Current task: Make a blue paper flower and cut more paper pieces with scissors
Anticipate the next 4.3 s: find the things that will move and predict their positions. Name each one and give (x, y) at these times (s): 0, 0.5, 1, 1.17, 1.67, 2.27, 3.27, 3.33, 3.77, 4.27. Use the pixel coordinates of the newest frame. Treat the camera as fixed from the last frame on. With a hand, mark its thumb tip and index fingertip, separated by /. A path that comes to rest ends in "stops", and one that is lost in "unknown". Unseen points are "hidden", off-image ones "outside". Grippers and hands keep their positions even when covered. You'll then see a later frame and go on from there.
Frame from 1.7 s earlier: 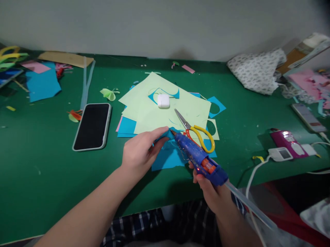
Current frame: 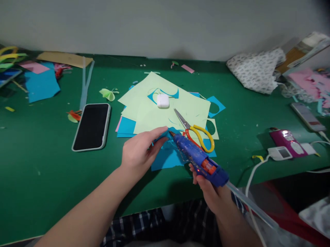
blue hot glue gun: (200, 158) (200, 158) (202, 157) (201, 156) (198, 159) (200, 159) (220, 139) stops
blue paper butterfly: (167, 134) (167, 134) (168, 134) (168, 134) (167, 133) (167, 132) (154, 121) (152, 120) (150, 119) (163, 129)
thin curled blue paper strip: hidden hidden hidden hidden hidden hidden (163, 149) (163, 149) (167, 141) (172, 129)
left hand: (165, 139)/(164, 129) (165, 139)/(165, 129) (165, 138)/(165, 129) (165, 139)/(165, 130) (165, 138)/(164, 129) (164, 137)/(163, 128) (149, 124)/(149, 116) (148, 123)/(147, 115) (146, 122)/(145, 114) (159, 130)/(160, 124)
right hand: (196, 175)/(194, 179) (197, 174)/(194, 178) (198, 173)/(193, 172) (196, 173)/(193, 173) (194, 174)/(193, 176) (197, 175)/(193, 174) (193, 145)/(190, 143) (178, 148)/(175, 148) (165, 150)/(163, 149) (171, 132)/(172, 130)

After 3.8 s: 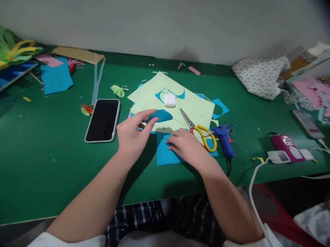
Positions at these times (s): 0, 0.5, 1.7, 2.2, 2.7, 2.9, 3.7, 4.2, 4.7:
blue paper butterfly: (160, 116) (171, 126) (176, 134) (175, 132) (175, 131) (176, 131) (177, 132) (175, 134) (174, 135)
thin curled blue paper strip: (174, 137) (180, 126) (180, 125) (180, 123) (179, 123) (180, 123) (180, 123) (181, 126) hidden
left hand: (156, 118)/(156, 111) (167, 127)/(168, 122) (173, 134)/(174, 128) (173, 131)/(172, 126) (172, 131)/(173, 125) (173, 131)/(174, 126) (173, 131)/(173, 126) (172, 132)/(174, 118) (171, 132)/(173, 116)
right hand: (170, 146)/(168, 145) (180, 129)/(180, 127) (183, 125)/(181, 123) (187, 123)/(184, 117) (176, 131)/(181, 114) (177, 131)/(181, 113) (182, 127)/(184, 112) (179, 128)/(183, 112) (180, 129)/(186, 109)

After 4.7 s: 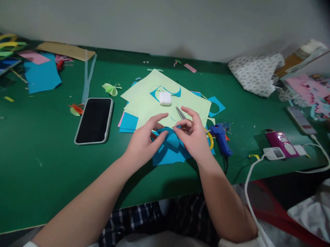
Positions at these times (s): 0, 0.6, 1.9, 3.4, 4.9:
blue paper butterfly: (169, 134) (169, 134) (166, 118) (152, 122) (154, 120)
left hand: (166, 132)/(167, 115) (166, 132)/(166, 114) (155, 132)/(168, 127) (150, 119)/(145, 109) (162, 133)/(166, 129)
right hand: (176, 128)/(182, 108) (174, 129)/(182, 106) (188, 126)/(193, 106) (181, 133)/(179, 135) (174, 149)/(168, 146)

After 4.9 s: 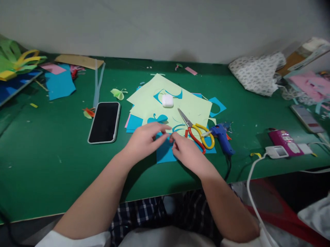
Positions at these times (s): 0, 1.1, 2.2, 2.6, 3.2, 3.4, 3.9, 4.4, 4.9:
left hand: (165, 132)/(169, 128) (176, 137)/(175, 138) stops
right hand: (177, 147)/(171, 144) (176, 132)/(174, 133) (176, 133)/(173, 134) (173, 136)/(172, 135) (175, 134)/(173, 134) (174, 135)/(173, 134) (177, 132)/(175, 133) (175, 134)/(176, 133) (175, 134)/(176, 133)

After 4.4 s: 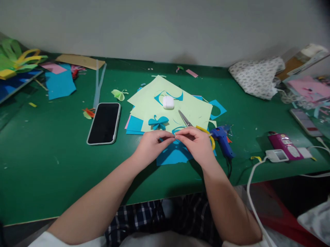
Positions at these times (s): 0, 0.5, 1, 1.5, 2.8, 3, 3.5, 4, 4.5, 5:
left hand: (174, 139)/(176, 139) (175, 138)/(175, 139) (175, 138)/(176, 138) (175, 138)/(176, 138) (175, 139)/(176, 139) (174, 139)/(176, 139) (171, 135)/(172, 134) (170, 135)/(172, 133) (171, 136)/(172, 134) (172, 136)/(174, 135)
right hand: (176, 136)/(176, 135) (175, 137)/(176, 136) (178, 136)/(174, 135) (178, 136)/(178, 135) (177, 138)/(182, 138) (174, 143)/(180, 132) (192, 127)/(191, 126) (180, 136)/(179, 131) (183, 132)/(181, 132) (179, 141)/(177, 128)

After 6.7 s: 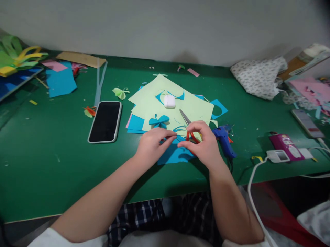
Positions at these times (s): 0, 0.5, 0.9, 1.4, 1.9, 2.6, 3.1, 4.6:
blue paper butterfly: (159, 121) (159, 121) (159, 121) (159, 121) (160, 121) (166, 125) (168, 126) (165, 130)
thin curled blue paper strip: (156, 116) (156, 116) (156, 116) (156, 116) (156, 115) (167, 114) (170, 117) (166, 120)
thin curled blue paper strip: (179, 136) (177, 129) (177, 132) (176, 131) (184, 125) (173, 116) (175, 119) (171, 122)
left hand: (175, 137)/(176, 136) (176, 133)/(174, 136) (177, 134)/(175, 138) (176, 135)/(176, 140) (157, 120)/(157, 122) (162, 122)/(159, 124) (168, 126)/(166, 127) (169, 127)/(163, 116)
right hand: (179, 142)/(184, 131) (183, 133)/(181, 129) (178, 133)/(177, 134) (177, 136)/(177, 137) (182, 127)/(182, 128) (172, 117)/(172, 119) (174, 120)/(173, 122) (172, 123)/(171, 124)

